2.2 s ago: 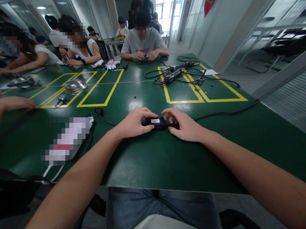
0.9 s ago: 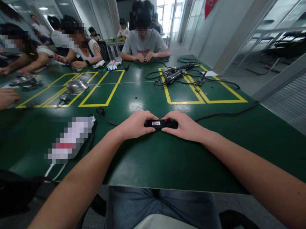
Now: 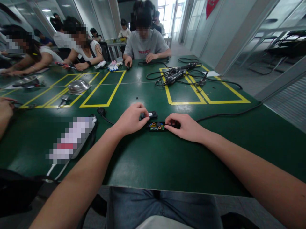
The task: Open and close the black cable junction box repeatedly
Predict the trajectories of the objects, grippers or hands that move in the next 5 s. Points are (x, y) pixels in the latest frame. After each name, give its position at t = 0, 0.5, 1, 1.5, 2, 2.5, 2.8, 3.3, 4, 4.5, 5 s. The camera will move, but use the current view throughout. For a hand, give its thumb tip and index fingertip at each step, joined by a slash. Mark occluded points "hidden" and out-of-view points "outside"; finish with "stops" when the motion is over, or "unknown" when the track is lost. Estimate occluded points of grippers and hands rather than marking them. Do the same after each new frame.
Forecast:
black junction box cover with white label: (149, 115) (151, 115) (151, 115) (149, 115) (156, 123) (158, 125) (158, 125) (159, 126) (158, 125) (159, 122) (150, 116)
left hand: (147, 119)/(147, 120) (150, 128)/(147, 128) (147, 128)/(146, 128) (147, 118)/(151, 114) (154, 128)/(158, 119) (155, 131)/(159, 122) (155, 131)/(160, 122) (155, 131)/(159, 123) (155, 131)/(159, 124) (156, 126)/(156, 120) (147, 118)/(147, 119)
right hand: (164, 127)/(166, 127) (164, 128)/(165, 128) (167, 126)/(169, 129) (167, 126)/(169, 128) (171, 129)/(164, 118) (164, 130)/(163, 125) (165, 131)/(163, 125) (164, 132)/(163, 126) (164, 131)/(163, 126) (163, 130)/(165, 118) (165, 128)/(166, 127)

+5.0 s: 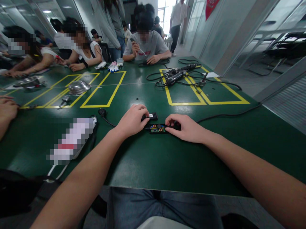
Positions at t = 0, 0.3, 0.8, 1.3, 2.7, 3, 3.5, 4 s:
black junction box cover with white label: (151, 116) (152, 116) (152, 116) (152, 116) (159, 127) (159, 127) (159, 125) (151, 116)
left hand: (147, 119)/(148, 120) (149, 130)/(147, 129) (149, 127)/(148, 128) (147, 130)/(147, 131) (158, 133)/(162, 126) (158, 133)/(161, 127) (158, 130)/(160, 124) (148, 120)/(148, 120)

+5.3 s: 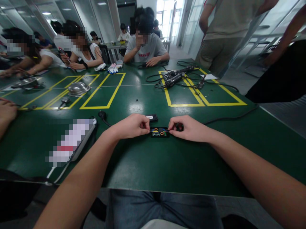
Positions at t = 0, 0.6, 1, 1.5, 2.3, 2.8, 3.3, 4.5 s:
black junction box cover with white label: (152, 118) (151, 116) (158, 128) (158, 128) (158, 128) (151, 117) stops
left hand: (147, 132)/(147, 134) (149, 121)/(152, 113) (156, 134)/(160, 126) (156, 134)/(161, 126) (156, 134)/(160, 126) (150, 122)/(151, 117) (149, 134)/(147, 133) (142, 132)/(143, 135)
right hand: (169, 132)/(170, 134) (168, 130)/(167, 128) (168, 135)/(163, 124) (163, 134)/(163, 128) (163, 134)/(162, 128) (164, 135)/(162, 125) (165, 132)/(167, 132) (167, 132)/(169, 134)

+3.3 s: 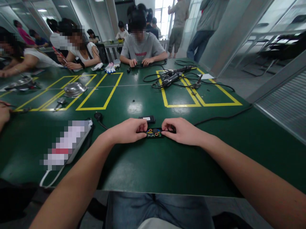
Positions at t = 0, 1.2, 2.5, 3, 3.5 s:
black junction box cover with white label: (148, 119) (148, 119) (155, 130) (154, 130) (147, 118)
left hand: (146, 135)/(143, 134) (139, 133)/(139, 136) (153, 137)/(158, 129) (154, 136)/(158, 130) (144, 123)/(143, 121)

